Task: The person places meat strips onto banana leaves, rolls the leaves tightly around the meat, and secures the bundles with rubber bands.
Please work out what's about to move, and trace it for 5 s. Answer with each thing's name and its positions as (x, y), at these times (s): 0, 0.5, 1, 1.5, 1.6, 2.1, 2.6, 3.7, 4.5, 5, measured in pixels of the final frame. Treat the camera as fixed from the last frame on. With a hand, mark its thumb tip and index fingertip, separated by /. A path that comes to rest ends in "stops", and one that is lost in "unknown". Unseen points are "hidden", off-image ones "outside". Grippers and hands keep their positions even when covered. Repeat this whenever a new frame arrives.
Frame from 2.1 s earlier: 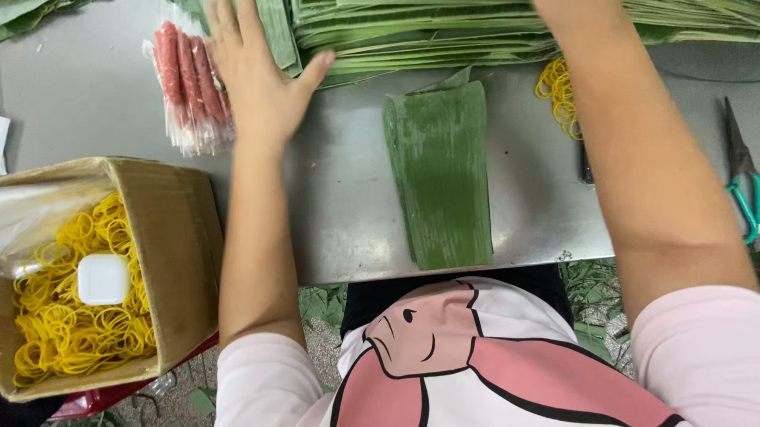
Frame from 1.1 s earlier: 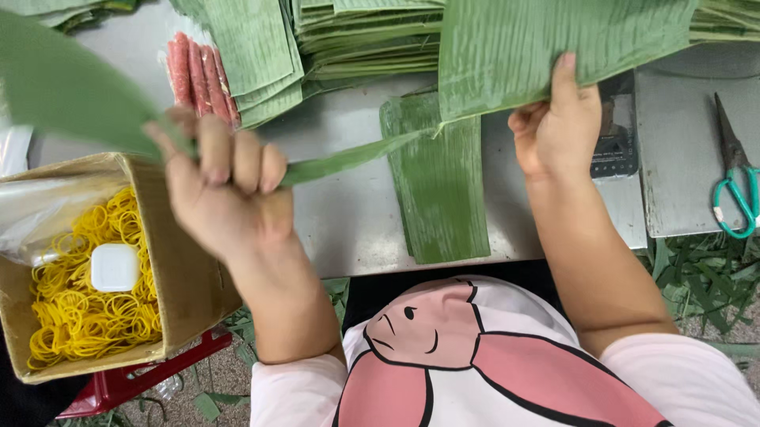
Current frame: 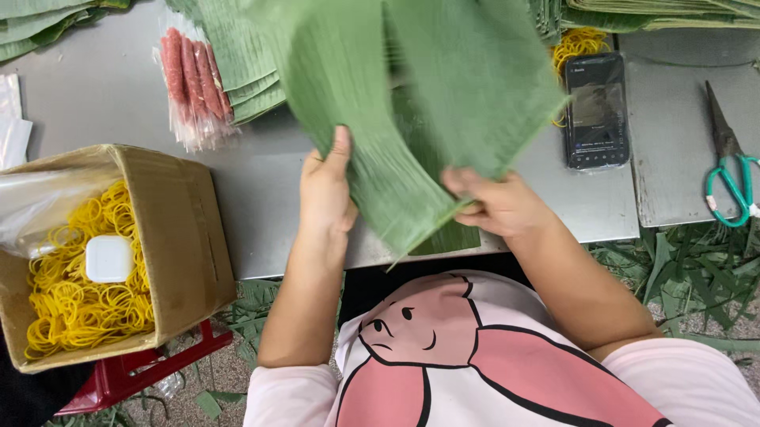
large banana leaf: (433, 101) (460, 94) (491, 86) (297, 100) (306, 81) (355, 98) (385, 92) (445, 232) (419, 154) (423, 162)
bunch of wrapped meat strips: (194, 85) (194, 85) (194, 85) (194, 85) (194, 85) (194, 85) (194, 85) (194, 85) (202, 75) (256, 179)
torn banana leaf piece: hidden (241, 48) (250, 71) stops
left hand: (335, 129)/(350, 123) outside (415, 131)/(429, 86) (290, 99)/(311, 94) (294, 94)/(305, 80) (389, 120)/(384, 105) (424, 145)/(402, 108) (447, 233)/(442, 224) (236, 108)/(155, 44) (285, 217)/(217, 152)
right hand: (461, 167)/(452, 176) outside (456, 199)/(453, 160) (604, 152)/(579, 200) (610, 168)/(593, 214) (478, 211)/(465, 227) (616, 241)/(624, 205) (442, 211)/(453, 196) (431, 208)/(407, 197) (432, 214)/(408, 202)

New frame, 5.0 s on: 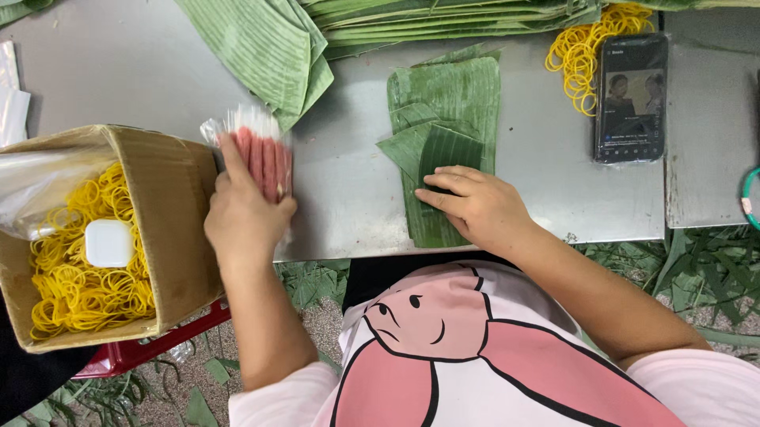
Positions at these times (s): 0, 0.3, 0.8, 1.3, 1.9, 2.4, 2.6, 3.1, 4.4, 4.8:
large banana leaf: (437, 152) (440, 147) (441, 149) (439, 148) (444, 146) (429, 136) (432, 150) (465, 180) hidden hidden
banana leaf wrapper: (446, 107) (446, 107) (446, 107) (446, 107) (446, 107) (446, 107) (446, 107) (446, 107) (470, 133) (462, 84)
bunch of wrapped meat strips: (259, 166) (255, 173) (254, 195) stops
single wrapped meat strip: hidden hidden (420, 186) (444, 184) hidden hidden hidden hidden hidden hidden
left hand: (289, 205)/(218, 134) (258, 172)/(231, 162) (400, 181)/(413, 174) (442, 188)/(432, 183) (446, 195)/(450, 173) (454, 219)/(451, 197) (448, 250)/(451, 227) (454, 179)/(451, 170) (450, 152)/(456, 125) (449, 105)/(446, 58)
right hand: (444, 207)/(420, 193) (452, 207)/(422, 191) (462, 196)/(456, 192) (461, 199)/(465, 184) (469, 192)/(466, 170) (471, 165)/(456, 135) (465, 175)/(458, 151) (471, 193)/(471, 175) (475, 150)/(471, 119) (464, 109)/(471, 65)

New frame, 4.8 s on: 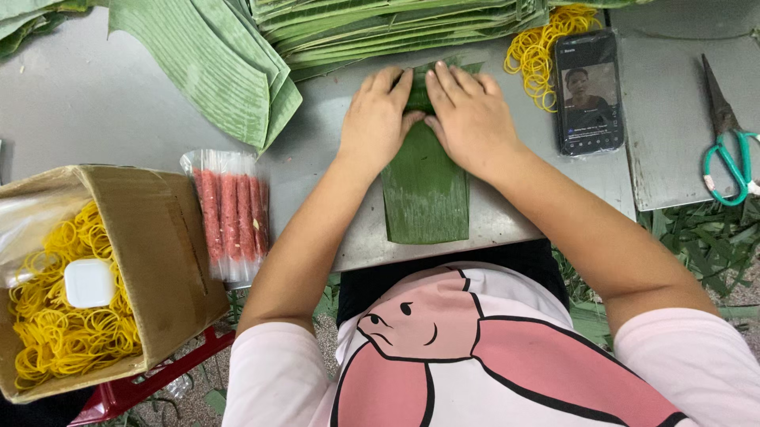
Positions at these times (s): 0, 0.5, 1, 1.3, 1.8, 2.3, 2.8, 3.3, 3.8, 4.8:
banana leaf wrapper: (420, 97) (423, 145) (439, 203) (444, 219) (452, 265) (483, 240) (487, 240) (493, 254) (470, 233) (424, 205)
left hand: (417, 116)/(408, 72) (424, 159)/(421, 114) (439, 197)/(446, 161) (439, 266)/(422, 153) (428, 267)/(447, 184) (455, 235)/(466, 195) (470, 280)/(471, 192) (466, 276)/(478, 200) (464, 271)/(451, 187) (438, 231)/(388, 148)
right hand: (432, 119)/(433, 76) (447, 138)/(435, 95) (444, 253)/(439, 180) (458, 263)/(453, 175) (435, 278)/(427, 235) (466, 247)/(457, 211) (501, 193)/(486, 178) (486, 209)/(480, 202) (540, 101)/(546, 87) (463, 240)/(458, 242)

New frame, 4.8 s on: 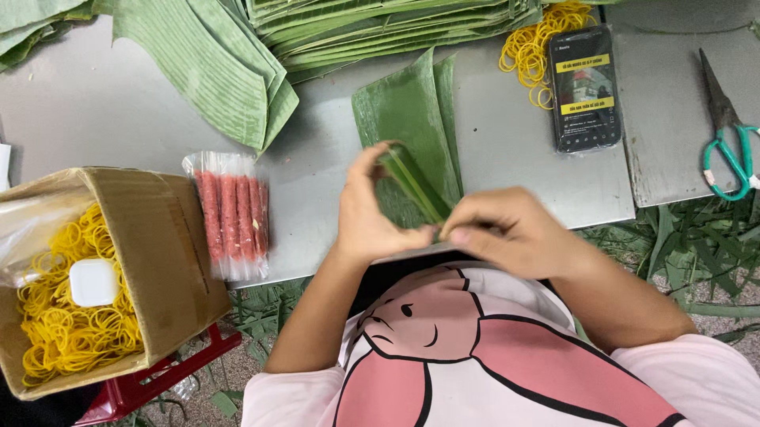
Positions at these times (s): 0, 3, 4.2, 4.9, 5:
large banana leaf: hidden hidden (185, 58) (429, 46) (425, 52)
right hand: (460, 227)/(455, 230) outside (398, 67)/(391, 5) (452, 55)/(441, 58) (483, 32)/(460, 37)

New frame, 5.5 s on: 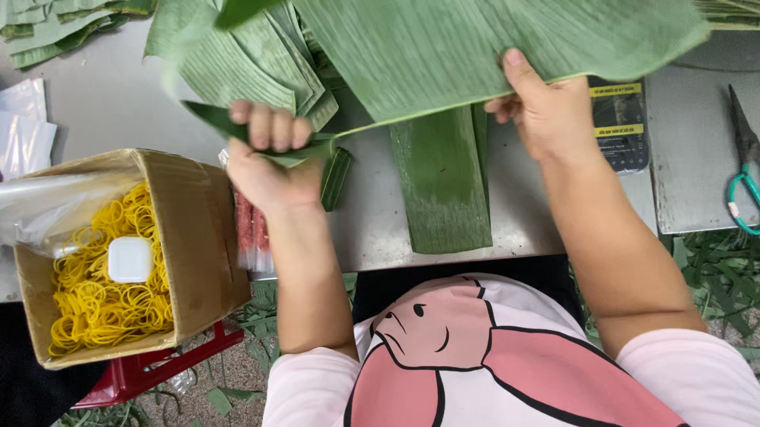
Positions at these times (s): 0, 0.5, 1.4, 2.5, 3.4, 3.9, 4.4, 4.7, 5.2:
large banana leaf: (487, 47) (526, 29) (444, 65) (439, 82) (363, 66) (318, 92) (489, 148) stops
torn banana leaf strip: hidden hidden hidden hidden hidden hidden (274, 91) (356, 113) (364, 107)
left hand: (238, 114)/(243, 118) outside/(30, 238) (268, 55)/(283, 52) (358, 84)/(369, 78) (272, 47)/(287, 50) (281, 46)/(257, 31) (320, 98)/(333, 78) (370, 125)/(372, 106) (322, 86)/(332, 84)
right hand: (504, 55)/(497, 53) (611, 2)/(598, 24) (518, 92)/(514, 119) (501, 113)/(482, 112) (588, 128)/(569, 156) (696, 155)/(672, 156) (528, 179)/(524, 199) (651, 184)/(578, 139) (581, 163)/(554, 186)

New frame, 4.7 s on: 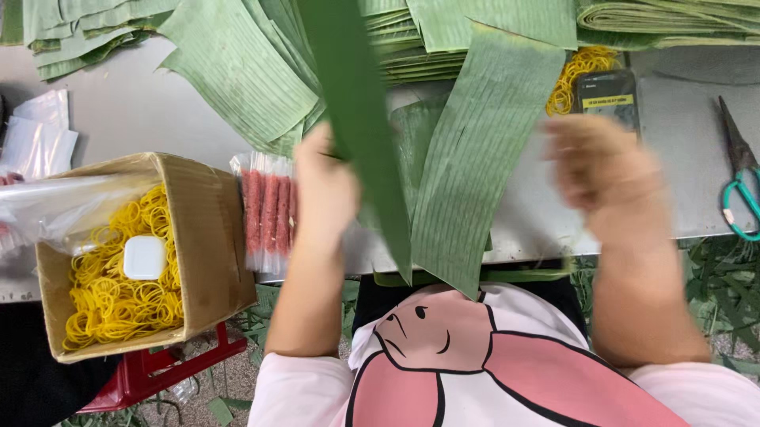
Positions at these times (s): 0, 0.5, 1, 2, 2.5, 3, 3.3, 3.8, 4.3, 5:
large banana leaf: (481, 154) (481, 154) (481, 154) (483, 153) (559, 135) (442, 150) (453, 111) (553, 259) (508, 263) (521, 169)
torn banana leaf strip: (356, 119) (364, 114) (274, 59) stops
teal-handled scissors: (741, 170) (741, 170) (741, 170) (741, 170) (741, 170) (741, 170) (741, 170) (741, 170) (741, 170) (738, 214)
left hand: (369, 130)/(371, 112) (324, 95)/(334, 93) (350, 103)/(327, 97) (449, 167)/(457, 153) (423, 278)/(424, 204) (435, 138)/(405, 99) (454, 146)/(457, 130) (511, 177)/(541, 191) (527, 244)/(536, 236) (517, 169)/(517, 161)
right hand: (633, 182)/(567, 142) (571, 166)/(547, 189) (738, 218)/(705, 215) (505, 186)/(500, 159) (546, 150)/(547, 136) (536, 273)/(534, 275) (618, 302)/(636, 267) (577, 256)/(551, 227) (523, 227)/(548, 209) (727, 248)/outside

